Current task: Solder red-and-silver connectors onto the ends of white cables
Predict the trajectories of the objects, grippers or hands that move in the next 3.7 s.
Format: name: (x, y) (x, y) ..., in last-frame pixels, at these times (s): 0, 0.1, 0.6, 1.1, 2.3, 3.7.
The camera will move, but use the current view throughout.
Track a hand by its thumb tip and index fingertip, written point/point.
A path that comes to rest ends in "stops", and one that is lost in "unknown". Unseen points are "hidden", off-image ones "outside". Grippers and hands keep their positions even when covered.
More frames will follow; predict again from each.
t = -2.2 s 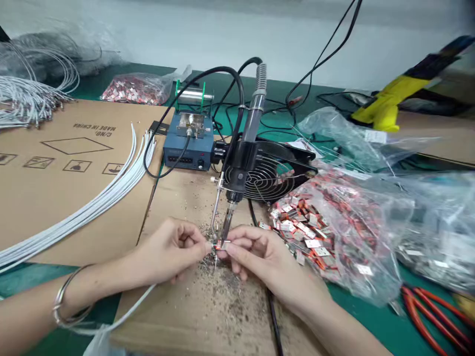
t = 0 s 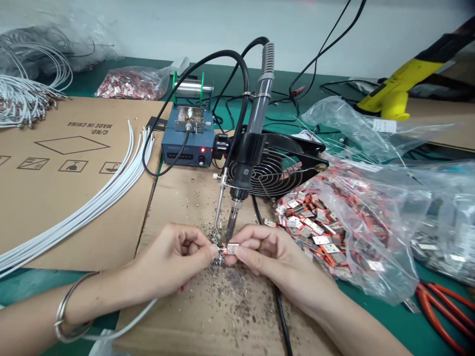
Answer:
white cable: (140, 316) (139, 316) (139, 315) (137, 322) stops

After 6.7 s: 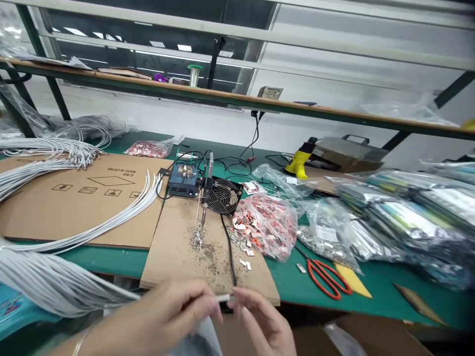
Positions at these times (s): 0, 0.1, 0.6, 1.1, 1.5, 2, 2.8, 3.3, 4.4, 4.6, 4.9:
white cable: (128, 294) (128, 312) (120, 330) (117, 321) (121, 321) (119, 318) (109, 321) (118, 320) (124, 312) (125, 313) (131, 310)
left hand: (210, 292)/(214, 316) (214, 318)/(214, 345) (202, 333)/(199, 347) (193, 320)/(196, 335) (198, 329)/outside (198, 321)/(194, 342) (197, 323)/(187, 354) (193, 308)/(185, 339) (194, 309)/(195, 332) (193, 312)/(194, 333) (197, 302)/(196, 327)
right hand: (240, 306)/(235, 293) (223, 312)/(219, 297) (201, 325)/(204, 336) (202, 319)/(198, 315) (200, 332)/(199, 334) (199, 319)/(205, 332) (197, 337)/(198, 347) (204, 308)/(203, 314) (219, 288)/(221, 298) (196, 312)/(197, 311) (198, 299)/(200, 315)

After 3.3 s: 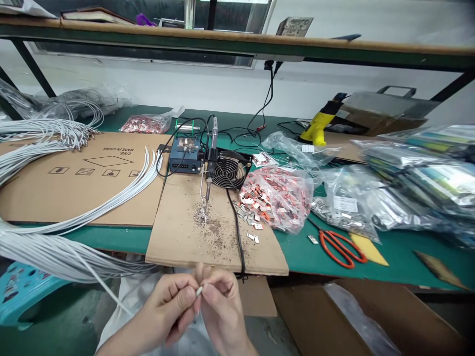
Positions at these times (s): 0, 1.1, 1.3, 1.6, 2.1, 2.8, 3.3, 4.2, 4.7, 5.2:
white cable: (119, 302) (127, 291) (128, 292) (133, 290) (107, 263) (159, 244) (165, 231) (169, 230) stops
red-and-silver connector: hidden hidden hidden hidden hidden (258, 231) (235, 219) (211, 205) stops
left hand: (198, 287)/(192, 312) (199, 287)/(201, 306) (198, 289)/(200, 307) (202, 281)/(203, 302) (180, 251)/(181, 253) (197, 216)/(194, 222) (205, 209)/(202, 215) (206, 205)/(205, 215) stops
right hand: (209, 288)/(208, 293) (225, 266)/(228, 275) (202, 289)/(203, 287) (203, 278)/(206, 292) (269, 218)/(265, 218) (262, 229)/(259, 234) (229, 223)/(227, 225) (210, 204)/(211, 207) (211, 201)/(211, 205) (212, 199)/(212, 203)

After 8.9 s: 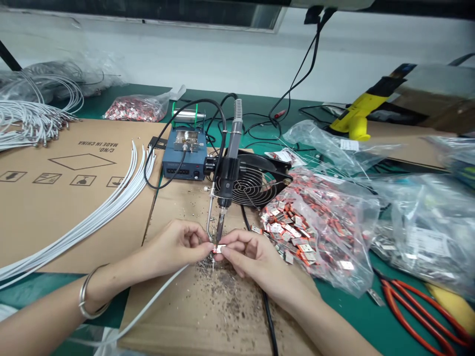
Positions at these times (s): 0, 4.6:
left hand: (214, 247)/(207, 253) (192, 128)/(188, 127)
right hand: (217, 248)/(217, 246) (190, 152)/(198, 148)

